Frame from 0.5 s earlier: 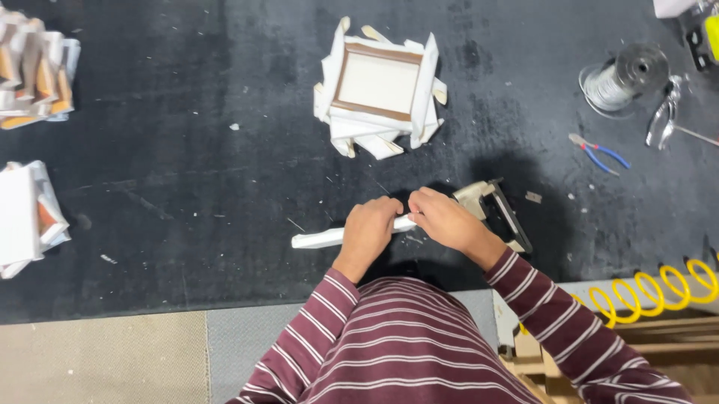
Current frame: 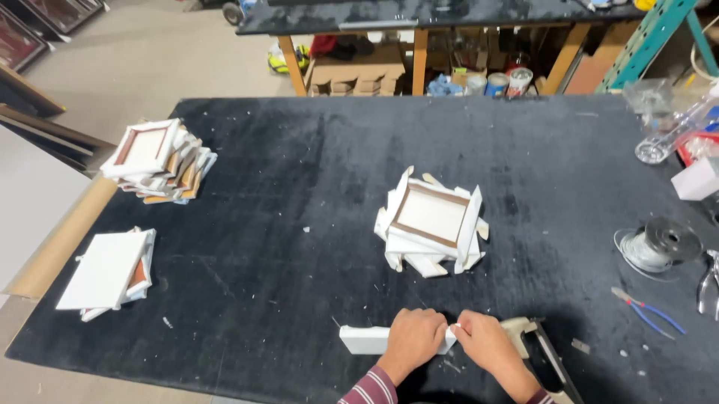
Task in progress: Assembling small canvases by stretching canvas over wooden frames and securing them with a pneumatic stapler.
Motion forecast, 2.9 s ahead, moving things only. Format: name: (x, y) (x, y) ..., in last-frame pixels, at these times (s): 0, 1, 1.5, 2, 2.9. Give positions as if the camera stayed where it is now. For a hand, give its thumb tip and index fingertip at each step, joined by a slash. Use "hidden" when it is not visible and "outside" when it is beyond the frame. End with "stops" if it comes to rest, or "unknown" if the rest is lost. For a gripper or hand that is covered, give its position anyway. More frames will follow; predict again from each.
pneumatic stapler: (535, 357) (535, 357) (535, 357) (531, 351) (524, 374)
left hand: (441, 324)/(434, 336) (455, 327)/(443, 331) (456, 331)/(449, 327) (460, 337)/(460, 331) (463, 340)/(462, 334)
right hand: (456, 326)/(466, 334) (455, 326)/(457, 333) (454, 327)/(455, 332) (496, 349)/(521, 329) (543, 347)/(526, 371)

